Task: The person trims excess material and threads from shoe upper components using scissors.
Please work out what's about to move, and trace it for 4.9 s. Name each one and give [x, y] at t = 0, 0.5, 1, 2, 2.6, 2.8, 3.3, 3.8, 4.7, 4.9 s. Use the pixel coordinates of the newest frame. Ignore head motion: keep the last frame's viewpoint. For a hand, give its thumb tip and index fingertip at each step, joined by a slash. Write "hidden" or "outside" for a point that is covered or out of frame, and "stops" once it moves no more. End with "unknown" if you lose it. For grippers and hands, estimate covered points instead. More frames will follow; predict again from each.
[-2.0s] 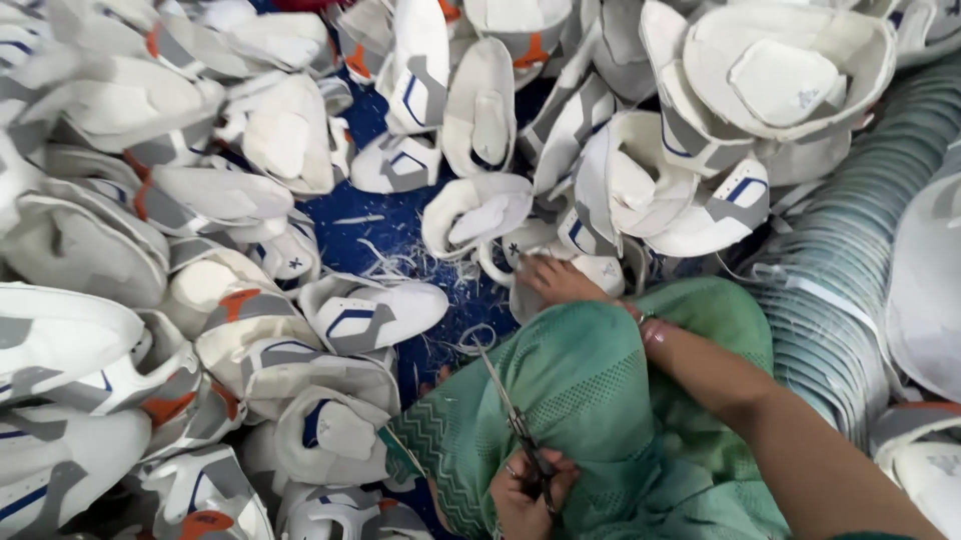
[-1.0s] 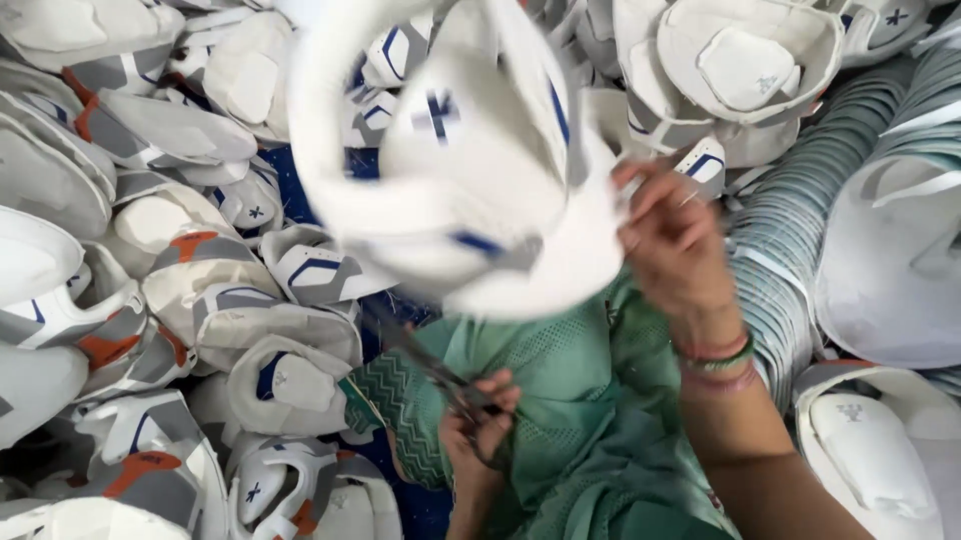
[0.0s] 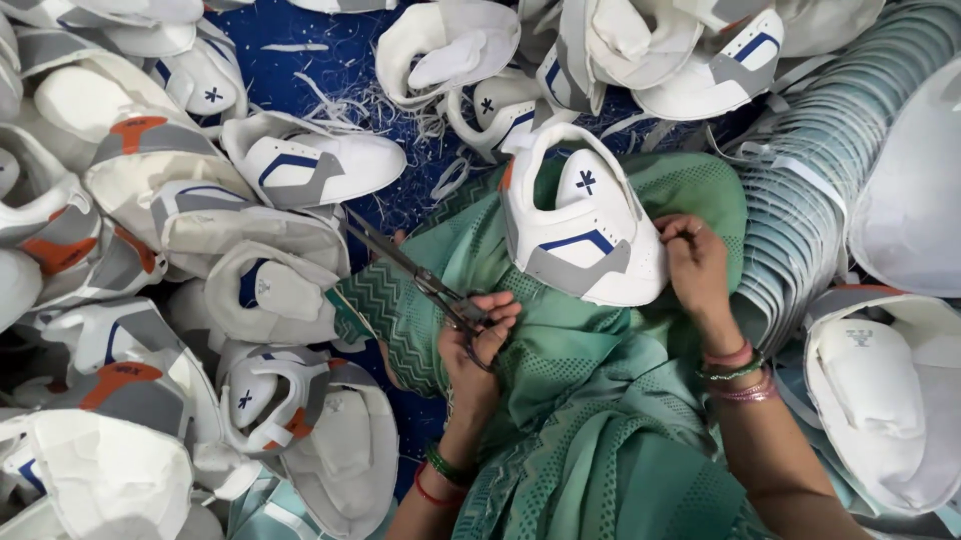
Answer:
large metal scissors: [432, 288] [454, 281] [494, 271] [506, 261] [507, 258] [524, 244] [499, 244] [498, 240] [439, 262] [467, 234]
white shoe upper with grey, blue and orange panels: [581, 218] [584, 224] [597, 192] [578, 171] [571, 180] [569, 178] [571, 181] [565, 178] [567, 129] [668, 131]
left hand: [500, 324]/[492, 301] [497, 319]/[486, 296] [470, 318]/[458, 292] [449, 295]/[452, 265] [457, 295]/[455, 259] [463, 269]/[469, 245] [439, 273]/[442, 245] [430, 263]/[441, 236] [482, 302]/[462, 286] [561, 309]/[518, 242]
right hand: [677, 244]/[668, 237] [603, 238]/[605, 219] [691, 212]/[692, 195] [708, 155]/[719, 131] [638, 185]/[640, 188] [635, 182]/[637, 189] [622, 205]/[622, 208] [623, 176]/[624, 181] [585, 161]/[617, 109] [647, 137]/[675, 96]

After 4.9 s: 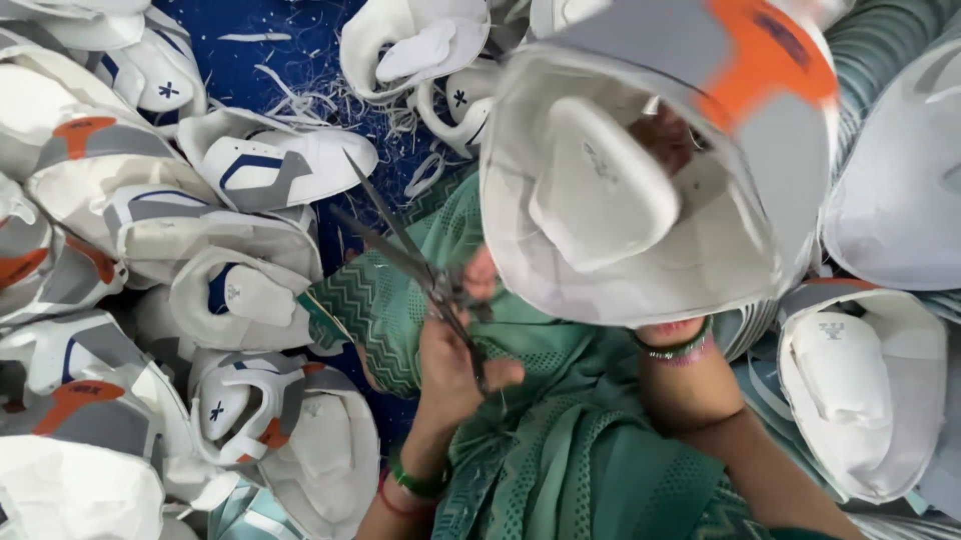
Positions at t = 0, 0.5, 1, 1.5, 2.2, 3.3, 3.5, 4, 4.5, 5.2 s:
large metal scissors: [432, 282] [395, 269] [413, 287] [405, 292] [423, 290] [429, 307] [370, 271] [390, 215] [320, 290] [490, 308]
white shoe upper with grey, blue and orange panels: [653, 165] [580, 224] [579, 209] [566, 209] [569, 224] [566, 221] [569, 225] [566, 278] [571, 183] [567, 155]
left hand: [535, 365]/[489, 289] [467, 292]/[446, 284] [407, 339]/[389, 294] [353, 328]/[349, 295] [357, 313]/[353, 294] [362, 323]/[367, 307] [394, 305]/[358, 268] [474, 278]/[448, 258] [390, 309]/[351, 278] [502, 371]/[504, 343]
right hand: [630, 177]/[661, 129] [735, 182]/[742, 169] [546, 270]/[531, 244] [537, 237]/[538, 228] [537, 246]/[539, 245] [542, 241]/[541, 242] [544, 257]/[541, 256] [804, 234]/[765, 219] [598, 318]/[607, 244] [573, 294]/[585, 254]

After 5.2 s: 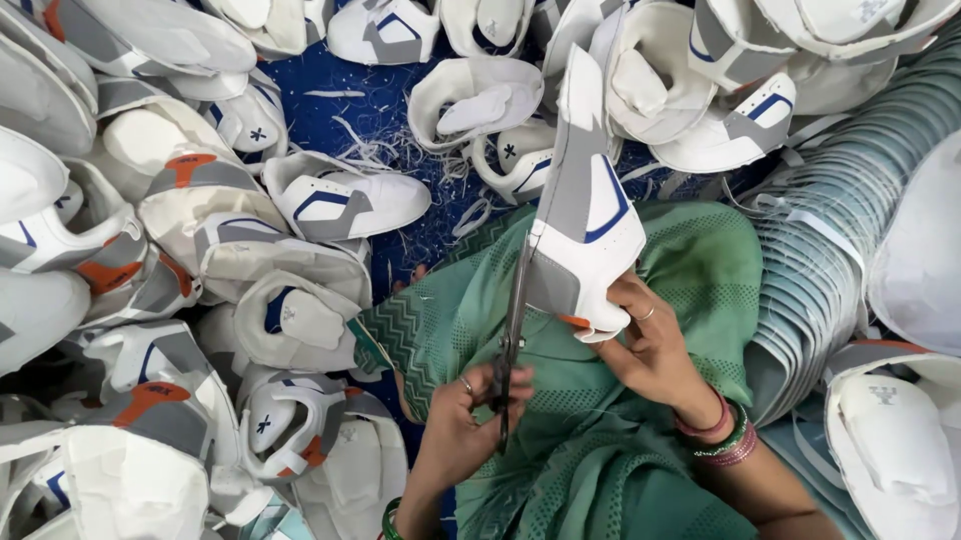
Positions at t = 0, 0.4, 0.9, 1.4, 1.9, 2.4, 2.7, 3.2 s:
large metal scissors: [509, 345] [482, 337] [425, 323] [453, 357] [351, 326] [128, 473] outside [348, 375]
white shoe upper with grey, blue and orange panels: [583, 210] [573, 208] [530, 211] [554, 234] [541, 265] [232, 243] hidden hidden
white shoe upper with padded collar and tongue: [475, 100] [475, 100] [475, 100] [475, 100] [475, 100] [475, 100] [475, 100] [440, 28]
left hand: [518, 405]/[521, 378] [491, 416]/[490, 369] [483, 376]/[463, 341] [456, 399]/[448, 354] [418, 361]/[391, 345] [145, 385]/[165, 377] outside/[21, 498] [387, 379]/[380, 369]
right hand: [586, 335]/[596, 297] [584, 338]/[591, 303] [571, 344]/[563, 319] [668, 237]/[634, 212] [676, 229]/[641, 225] [645, 251]/[622, 245] [479, 175]/[476, 158] [505, 102]/[515, 101]

